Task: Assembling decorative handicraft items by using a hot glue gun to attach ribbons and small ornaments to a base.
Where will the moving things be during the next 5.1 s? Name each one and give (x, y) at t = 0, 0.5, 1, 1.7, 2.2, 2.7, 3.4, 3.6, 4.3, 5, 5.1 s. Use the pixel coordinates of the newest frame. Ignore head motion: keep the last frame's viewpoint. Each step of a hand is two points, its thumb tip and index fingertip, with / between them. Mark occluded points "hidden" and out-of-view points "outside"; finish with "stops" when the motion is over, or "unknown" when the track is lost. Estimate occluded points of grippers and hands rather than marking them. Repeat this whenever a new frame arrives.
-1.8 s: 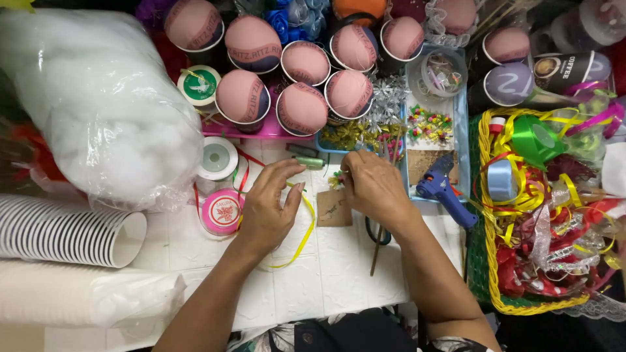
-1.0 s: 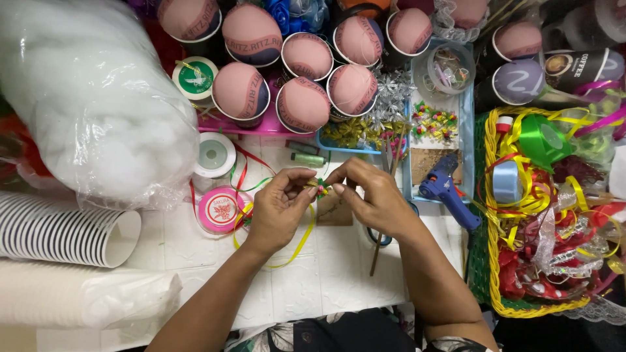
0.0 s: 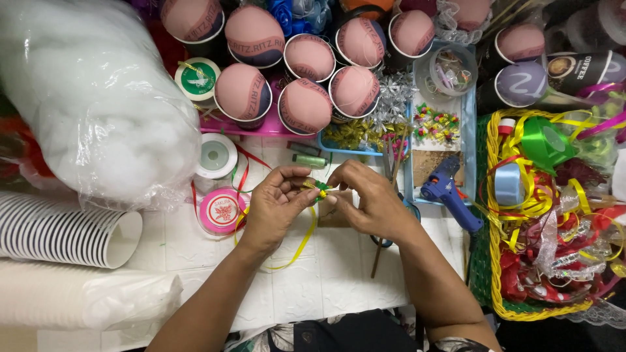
small multicolored bead and tinsel ornament: (320, 189) (324, 188) (324, 198) (373, 166) (432, 105) (423, 106) stops
left hand: (314, 192)/(307, 170) (310, 190)/(306, 166) (312, 199)/(305, 172) (314, 198)/(303, 174) (310, 196)/(308, 176) (305, 192)/(305, 174) (301, 190)/(302, 174) (309, 196)/(310, 179) (335, 233)/(340, 202) stops
right hand: (329, 195)/(330, 187) (333, 184)/(335, 188) (331, 188)/(331, 192) (384, 160)/(380, 164) (438, 104)/(438, 106) (442, 101)/(437, 100) (510, 268)/(493, 240) (541, 288)/(528, 256) (463, 215)/(468, 182) (440, 222)/(455, 194) (422, 231)/(425, 210)

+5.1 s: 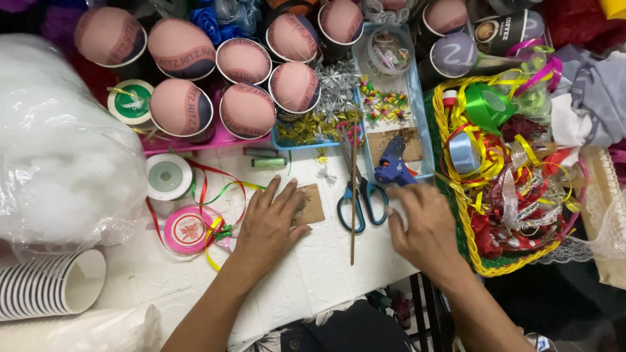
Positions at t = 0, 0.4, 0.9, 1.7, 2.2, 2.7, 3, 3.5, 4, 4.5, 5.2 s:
small green tinsel bow: (223, 232) (223, 232) (223, 232) (223, 232) (223, 232) (223, 232) (222, 224) (224, 234) (245, 232) (288, 212) (352, 184)
thin red ribbon: (204, 188) (204, 188) (204, 188) (204, 188) (204, 188) (204, 188) (204, 188) (227, 206) (224, 216) (258, 199) (258, 199)
left hand: (309, 228)/(305, 195) (306, 227)/(303, 199) (297, 218)/(295, 195) (182, 207)/(200, 188) (230, 244)/(222, 230) (214, 238)/(213, 233) (222, 238)/(216, 227) (223, 242)/(221, 238) (238, 238)/(243, 234) (270, 229)/(272, 220) (261, 201)/(267, 179)
right hand: (389, 210)/(387, 189) (348, 228)/(348, 218) (336, 190)/(339, 184) (324, 180)/(325, 170) (299, 200)/(298, 188) (277, 220)/(272, 207) (261, 221)/(250, 211) (257, 209)/(263, 209) (261, 221)/(248, 216) (337, 217)/(336, 219) (360, 178)/(357, 180)

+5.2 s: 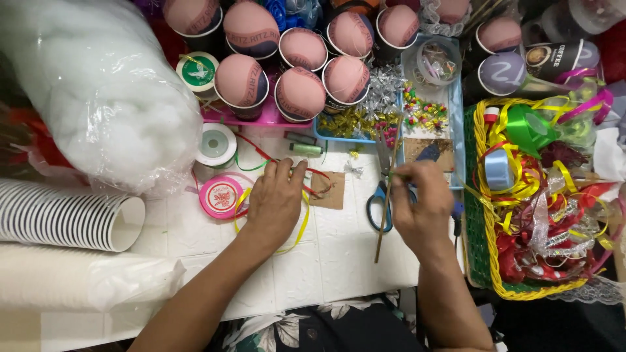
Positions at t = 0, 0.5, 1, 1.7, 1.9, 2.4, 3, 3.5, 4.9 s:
small green tinsel bow: (388, 178) (341, 159) stops
thin yellow ribbon strip: (305, 221) (302, 219) (303, 218) (303, 221) (303, 224) (305, 222) (304, 221) (305, 219) (258, 195)
thin red ribbon: (313, 172) (293, 171) (289, 167) (287, 167) (284, 173) (293, 176) (299, 179) (299, 163) (278, 184)
left hand: (293, 185)/(302, 165) (269, 178)/(278, 169) (259, 177)/(256, 169) (305, 187)/(308, 174) (284, 169)/(295, 161) (252, 161)/(253, 141) (311, 192)/(310, 184) (268, 169)/(261, 151) (261, 181)/(259, 180)
right hand: (398, 174)/(395, 175) (349, 158)/(340, 147) (337, 179)/(331, 170) (316, 186)/(318, 186) (306, 196)/(306, 198) (314, 191)/(313, 188) (322, 186)/(316, 172) (335, 178)/(320, 173) (327, 185)/(320, 172)

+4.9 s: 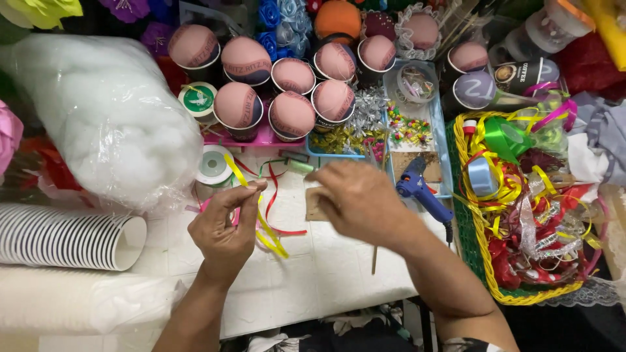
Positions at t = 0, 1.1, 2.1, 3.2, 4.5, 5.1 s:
thin yellow ribbon strip: (254, 207) (258, 182) (255, 178) (282, 174) (275, 179) (204, 186)
left hand: (257, 192)/(255, 191) (262, 189)/(265, 183) (254, 192)/(274, 177) (290, 183)/(297, 161) (282, 185)/(288, 168) (213, 189)/(222, 172)
right hand: (319, 195)/(312, 183) (330, 49)/(322, 50) outside (362, 30)/(358, 34) (360, 57)/(366, 54) (407, 39)/(384, 72)

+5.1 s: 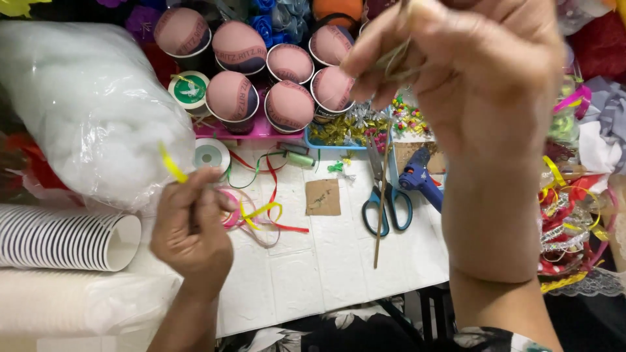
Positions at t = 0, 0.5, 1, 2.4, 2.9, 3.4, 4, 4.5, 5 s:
thin yellow ribbon strip: (196, 186) (80, 219) (183, 192) (304, 197) (306, 198) (306, 200) (321, 198) (325, 191) (326, 192)
left hand: (205, 190)/(213, 173) (116, 221)/(111, 199) (201, 200)/(208, 180) (299, 208)/(307, 181) (299, 210)/(308, 183) (301, 210)/(305, 178) (309, 215)/(310, 178) (314, 210)/(320, 203) (312, 212)/(317, 202)
right hand: (417, 25)/(390, 64) (285, 205)/(285, 212) (279, 204)/(282, 202) unknown

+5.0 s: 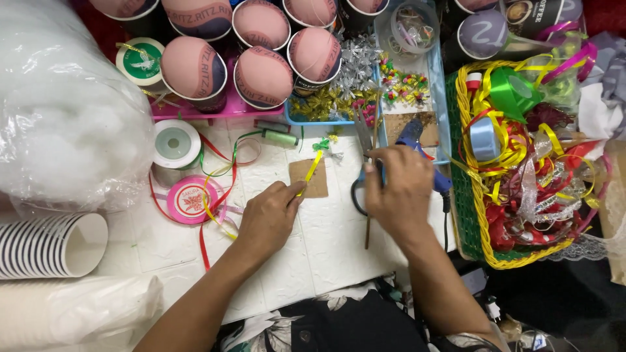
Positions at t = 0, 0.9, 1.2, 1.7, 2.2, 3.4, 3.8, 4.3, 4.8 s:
blue hot glue gun: (414, 147) (363, 191) (348, 190) (346, 188) (347, 186) (345, 188) (346, 188) (346, 185) (350, 191)
left hand: (296, 197)/(301, 185) (300, 198)/(303, 189) (300, 198)/(304, 189) (300, 198)/(303, 189) (300, 198)/(303, 189) (300, 198)/(303, 189) (299, 198)/(302, 189) (299, 198)/(302, 189) (315, 189)/(309, 174)
right hand: (367, 170)/(370, 157) (374, 216)/(375, 198) (359, 209)/(363, 199) (359, 203)/(365, 198) (359, 199)/(366, 197) (356, 202)/(365, 198) (356, 203)/(364, 196) (357, 200)/(369, 197) (359, 204)/(362, 193)

